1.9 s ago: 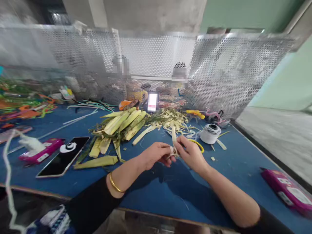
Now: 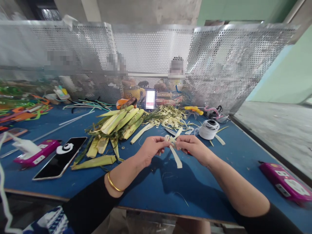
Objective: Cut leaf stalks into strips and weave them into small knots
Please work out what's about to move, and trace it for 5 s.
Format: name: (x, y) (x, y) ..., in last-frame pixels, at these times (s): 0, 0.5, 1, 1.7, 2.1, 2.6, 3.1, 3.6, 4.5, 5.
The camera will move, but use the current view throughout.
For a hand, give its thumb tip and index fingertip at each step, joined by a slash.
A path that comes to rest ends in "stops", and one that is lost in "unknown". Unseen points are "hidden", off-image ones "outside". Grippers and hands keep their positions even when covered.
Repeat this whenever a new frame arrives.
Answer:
pale leaf strips woven into a knot: (171, 142) (171, 143) (172, 146) (172, 149) (175, 152) (177, 152) (175, 150) (168, 143) stops
left hand: (174, 143)/(169, 146) (174, 143)/(169, 147) (174, 149)/(174, 151) (172, 151)/(172, 156) (175, 156)/(177, 158) (181, 155)/(179, 160) (179, 153)/(177, 158) (174, 146)/(172, 149) (172, 141)/(170, 143) (173, 140)/(166, 145)
right hand: (175, 144)/(179, 150) (175, 145)/(178, 150) (173, 145)/(177, 151) (174, 148)/(179, 154) (170, 144)/(175, 149) (181, 130)/(183, 135) (176, 135)/(176, 135) (174, 141)/(170, 140) (166, 164)/(159, 164) (170, 145)/(174, 151)

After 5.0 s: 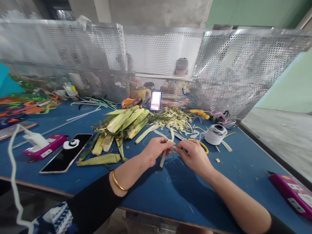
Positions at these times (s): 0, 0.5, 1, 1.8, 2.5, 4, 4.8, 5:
pale leaf strips woven into a knot: (172, 144) (176, 148) (178, 152) (180, 157) (173, 143) (173, 143) (178, 156) (180, 162)
left hand: (180, 143)/(172, 147) (182, 145)/(177, 153) (183, 155)/(178, 159) (187, 161)/(180, 167) (180, 145)/(179, 145) (179, 143)/(173, 147) (185, 156)/(182, 161) (190, 160)/(187, 171)
right hand: (176, 147)/(179, 154) (178, 141)/(179, 149) (179, 141)/(183, 150) (176, 145)/(180, 150) (169, 152)/(174, 161) (179, 141)/(180, 150) (180, 140)/(183, 146) (177, 147)/(176, 146)

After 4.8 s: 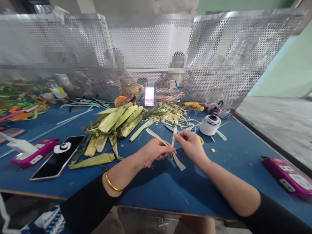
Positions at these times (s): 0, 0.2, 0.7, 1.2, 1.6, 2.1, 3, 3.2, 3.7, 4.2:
pale leaf strips woven into a knot: (172, 150) (174, 156) (175, 157) (164, 138) (163, 135) (160, 133) (165, 136) (169, 139) (160, 133) (163, 132)
left hand: (178, 150)/(176, 155) (183, 153)/(181, 164) (181, 158)/(182, 166) (168, 131)/(170, 140) (169, 135)/(169, 135) (167, 133)/(166, 133) (168, 133)/(168, 142) (174, 141)/(170, 150) (163, 127)/(165, 135) (166, 132)/(169, 131)
right hand: (173, 134)/(177, 140) (170, 141)/(169, 140) (170, 140)/(173, 144) (170, 137)/(173, 142) (171, 137)/(169, 137) (162, 138)/(164, 145) (170, 130)/(168, 139) (167, 134)/(168, 140) stops

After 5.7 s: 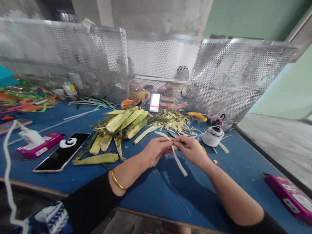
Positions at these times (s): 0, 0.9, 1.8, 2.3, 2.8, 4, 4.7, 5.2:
pale leaf strips woven into a knot: (172, 143) (170, 146) (164, 142) (163, 139) (165, 142) (171, 143) (174, 151) (174, 150)
left hand: (175, 142)/(176, 143) (172, 145)/(175, 152) (165, 135)/(170, 137) (165, 136)/(169, 136) (165, 136)/(172, 141) (177, 140)/(178, 148) (181, 151)/(179, 158) (178, 152)/(178, 156)
right hand: (174, 142)/(177, 148) (177, 138)/(178, 142) (170, 147)/(169, 151) (164, 155)/(159, 156) (177, 140)/(177, 143) (179, 139)/(176, 137) (174, 139)/(173, 145) (172, 143)/(174, 147)

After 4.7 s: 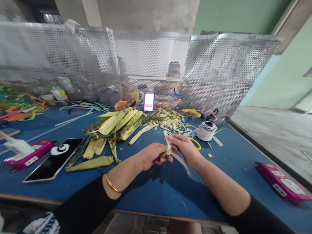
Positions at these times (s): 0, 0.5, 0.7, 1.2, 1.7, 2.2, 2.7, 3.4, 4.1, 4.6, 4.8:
pale leaf strips woven into a knot: (169, 149) (168, 148) (168, 149) (170, 146) (163, 138) (162, 136) (166, 138) (168, 142) (175, 153) (169, 144) (167, 142)
left hand: (175, 148)/(174, 156) (172, 149)/(173, 154) (171, 149)/(171, 154) (173, 151)/(171, 154) (167, 137)/(163, 143) (169, 137)/(164, 145) (173, 141)/(168, 150) (172, 146)/(168, 153) (179, 161)/(178, 166) (177, 149)/(174, 156) (174, 145)/(172, 152)
right hand: (168, 137)/(167, 143) (165, 141)/(168, 145) (164, 143)/(166, 144) (166, 140)/(169, 141) (165, 141)/(166, 137) (172, 137)/(168, 135) (171, 134)/(173, 137) (171, 142)/(173, 147) (172, 134)/(176, 140) (172, 136)/(171, 137) (172, 141)/(173, 146)

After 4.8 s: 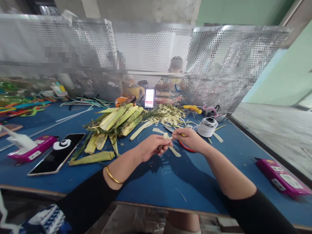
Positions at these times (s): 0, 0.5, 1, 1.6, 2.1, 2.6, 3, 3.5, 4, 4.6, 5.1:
pale leaf strips woven into a knot: (167, 138) (162, 134) (163, 134) (163, 133) (160, 131) (158, 129) (159, 128) (162, 132) (165, 134) (174, 152) (173, 154)
left hand: (174, 141)/(172, 147) (165, 133)/(167, 131) (167, 136)/(167, 132) (168, 135)/(167, 132) (166, 132)/(165, 131) (163, 129)/(163, 126) (161, 127)/(163, 127) (171, 134)/(165, 138) (168, 131)/(168, 139) (181, 150)/(172, 160) (180, 149)/(176, 157)
right hand: (172, 136)/(173, 141) (166, 136)/(167, 142) (165, 141)/(169, 147) (165, 141)/(169, 146) (165, 144)/(169, 148) (164, 145)/(170, 149) (171, 132)/(170, 133) (170, 136)/(169, 141) (174, 130)/(172, 132) (167, 136)/(171, 139) (167, 136)/(171, 140)

